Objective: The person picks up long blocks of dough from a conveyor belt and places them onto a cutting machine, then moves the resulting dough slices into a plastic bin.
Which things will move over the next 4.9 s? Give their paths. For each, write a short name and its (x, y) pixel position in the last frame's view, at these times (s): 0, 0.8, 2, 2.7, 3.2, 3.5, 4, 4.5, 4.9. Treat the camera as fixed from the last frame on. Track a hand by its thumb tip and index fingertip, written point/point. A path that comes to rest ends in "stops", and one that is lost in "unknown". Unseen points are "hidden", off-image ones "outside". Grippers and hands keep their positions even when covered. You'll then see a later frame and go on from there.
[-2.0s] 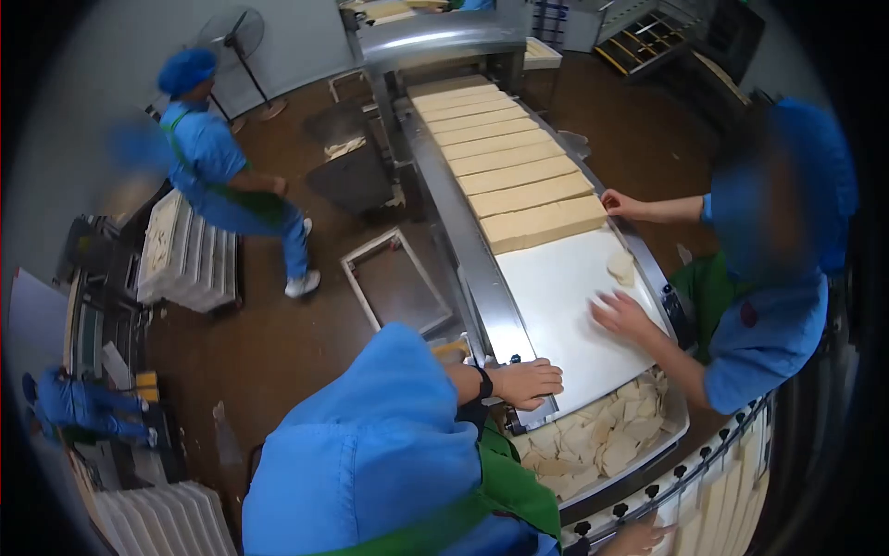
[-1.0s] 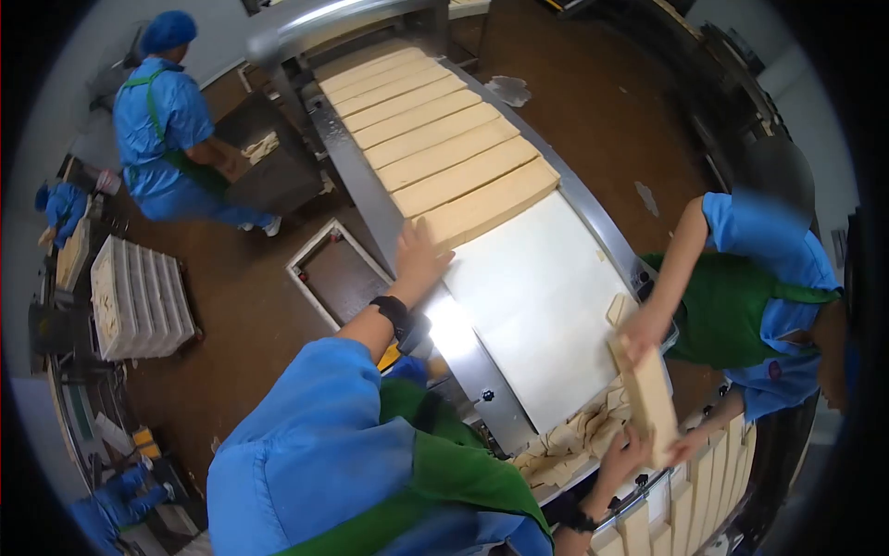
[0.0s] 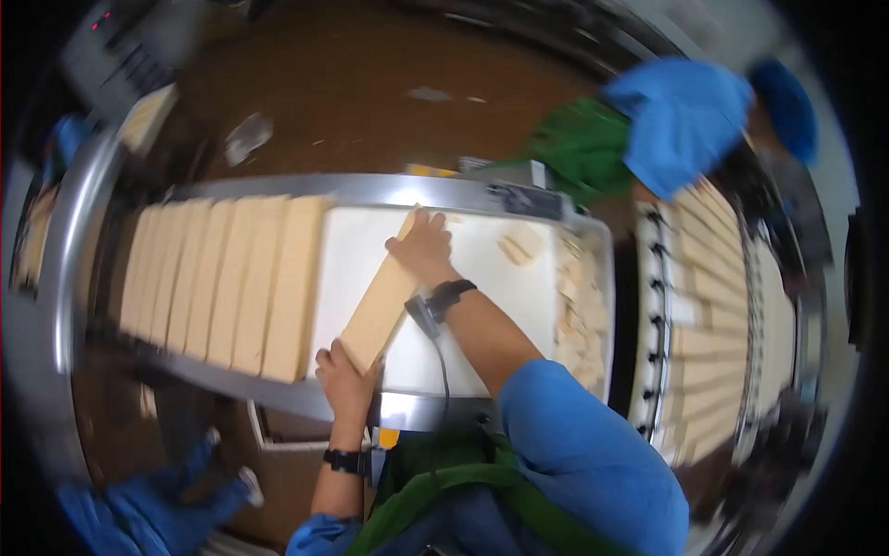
long dough block: (382, 299) (693, 317) (720, 322) hidden hidden hidden (703, 314) stops
left hand: (375, 365)/(335, 342) (666, 332)/(681, 299) (624, 338)/(631, 320) (543, 411)/(557, 393) (545, 412)/(558, 397) (546, 412)/(558, 397) (546, 407)/(552, 389) (546, 404)/(546, 380) (542, 408)/(544, 381)
right hand: (395, 242)/(421, 217) (705, 304)/(704, 317) (672, 301)/(671, 297) (667, 300)/(671, 289) (665, 292)/(669, 294) (663, 301)/(669, 298) (629, 346)/(632, 330) (557, 311)/(571, 286) (552, 285)/(558, 262)

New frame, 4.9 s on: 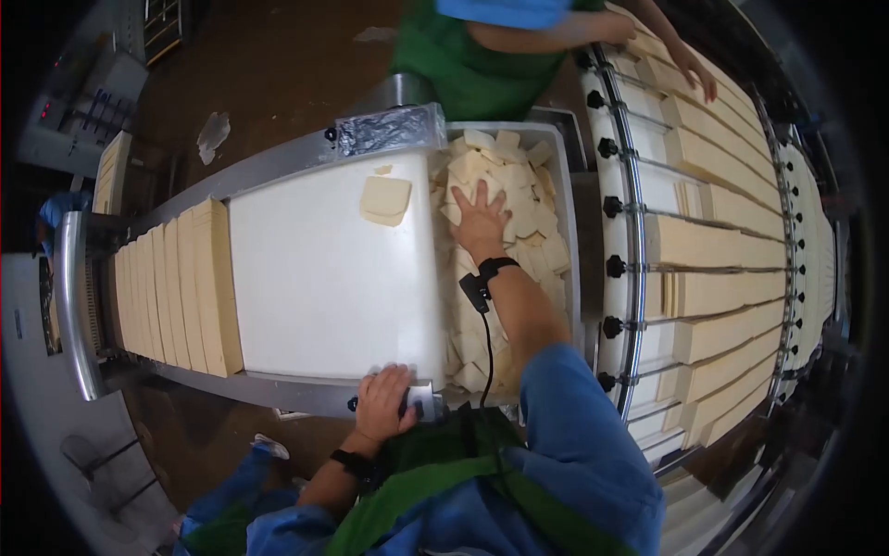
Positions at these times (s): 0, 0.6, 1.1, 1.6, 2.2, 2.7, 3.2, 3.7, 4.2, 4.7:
long dough block: (193, 288) (193, 288) (193, 288) (193, 288) (217, 282) (228, 282) (255, 289) (488, 368) (619, 502) (652, 478)
left hand: (412, 405)/(407, 373) (411, 403)/(405, 373) (412, 407)/(407, 381) (323, 414)/(319, 399) (213, 361)/(199, 360) (231, 349)/(204, 348) (240, 361)/(215, 341) (384, 417)/(371, 379) (546, 526)/(563, 539) (589, 511)/(601, 517)
right hand: (456, 226)/(460, 193) (452, 361)/(442, 345) (496, 357)/(505, 333) (508, 367)/(501, 357) (240, 413)/(236, 407) (200, 258)/(198, 225) (237, 236)/(257, 193) (570, 356)/(625, 364) (682, 464)/(682, 462) (705, 439)/(707, 436)

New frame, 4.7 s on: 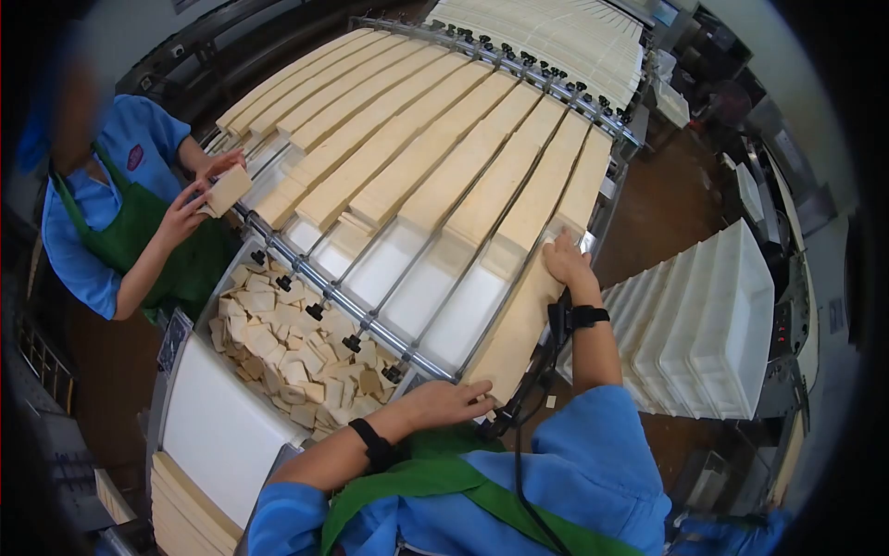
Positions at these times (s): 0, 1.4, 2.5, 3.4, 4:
long dough block: (520, 327) (556, 237) stops
long dough block: (195, 503) (198, 488) (204, 457) (427, 365) (467, 325)
left hand: (467, 409)/(487, 403) (232, 504)/(222, 517) (240, 500)/(219, 498) (389, 451)/(387, 405) (432, 387)/(441, 351)
right hand: (548, 244)/(561, 237) (225, 407)/(224, 401) (180, 423)/(176, 392) (483, 266)/(501, 264) (479, 285)/(483, 264)

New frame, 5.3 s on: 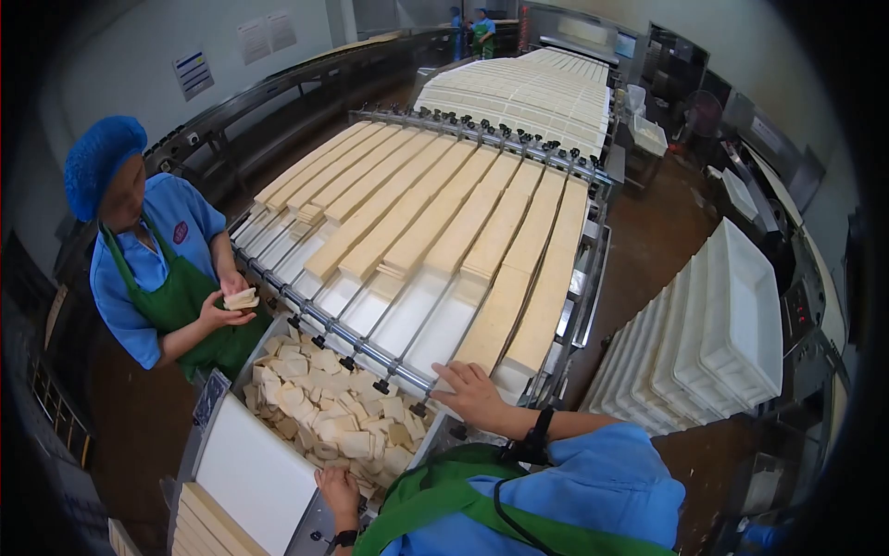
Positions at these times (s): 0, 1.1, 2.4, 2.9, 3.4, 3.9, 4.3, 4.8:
long dough block: (493, 322) (495, 315) (496, 299) stops
long dough block: (222, 521) (222, 521) (238, 508) (250, 493) (298, 430) (414, 362) (433, 335) (436, 312)
left hand: (348, 474)/(348, 470) (346, 475)/(347, 472) (275, 540)/(260, 554) (280, 530)/(259, 537) (297, 485)/(264, 471) (389, 429)/(365, 394) (414, 395)/(397, 363) (382, 406)/(365, 374)
right hand: (451, 402)/(436, 394) (450, 392)/(444, 383) (214, 492)/(200, 473) (214, 461)/(210, 431) (302, 378)/(328, 350) (449, 288)/(469, 290) (470, 284)/(479, 272) (409, 373)/(394, 361)

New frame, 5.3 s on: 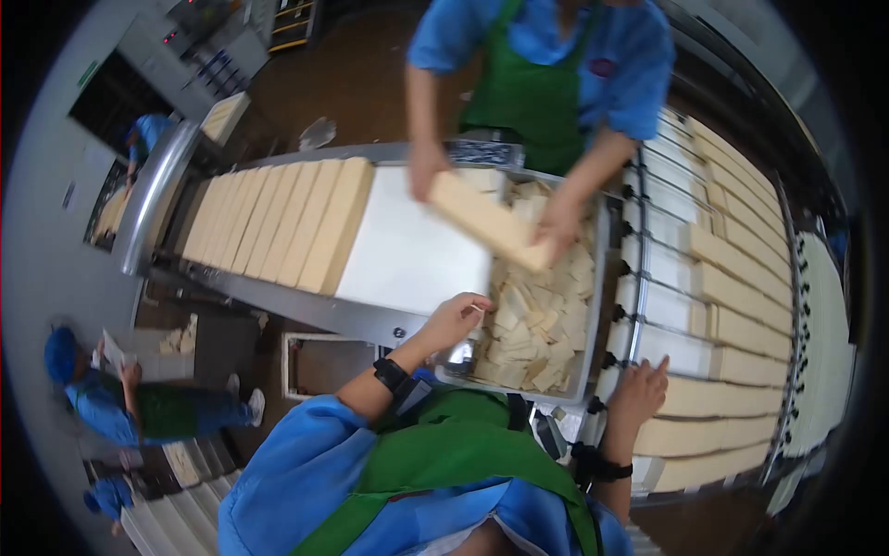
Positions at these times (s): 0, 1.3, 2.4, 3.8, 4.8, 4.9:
long dough block: (338, 227) (362, 226) (513, 280) (721, 364) stops
left hand: (478, 316)/(484, 302) (344, 287)/(316, 271) (442, 299)/(441, 255) (417, 435)/(426, 415) unknown
right hand: (634, 371)/(647, 362) (425, 222)/(440, 197) (574, 260)/(613, 276) (639, 352)/(649, 339) stops

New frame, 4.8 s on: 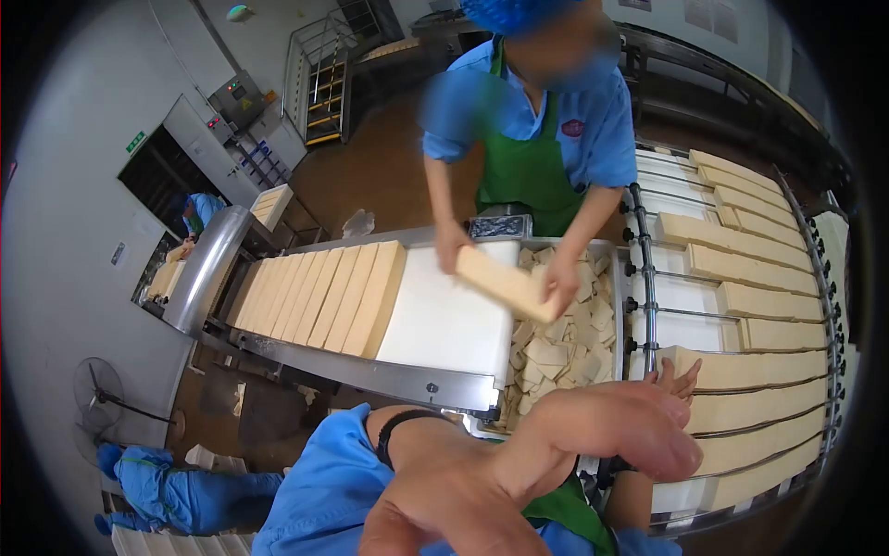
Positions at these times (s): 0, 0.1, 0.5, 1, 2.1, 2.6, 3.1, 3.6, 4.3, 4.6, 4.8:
left hand: outside outside outside (725, 508)/(708, 511) (506, 395)/(510, 383) (512, 393)/(512, 390) (510, 394)/(510, 391) (507, 396)/(508, 391) (439, 364)/(439, 356) (396, 356)/(366, 348) (399, 351)/(369, 341)
right hand: (658, 375)/(669, 360) (656, 375)/(669, 360) (656, 375)/(670, 361) (658, 378)/(670, 366) (655, 378)/(659, 371) (661, 375)/(662, 370) (659, 376)/(659, 368) (658, 378)/(661, 368) (631, 362)/(638, 349) (544, 353)/(545, 347) (504, 339)/(506, 327)

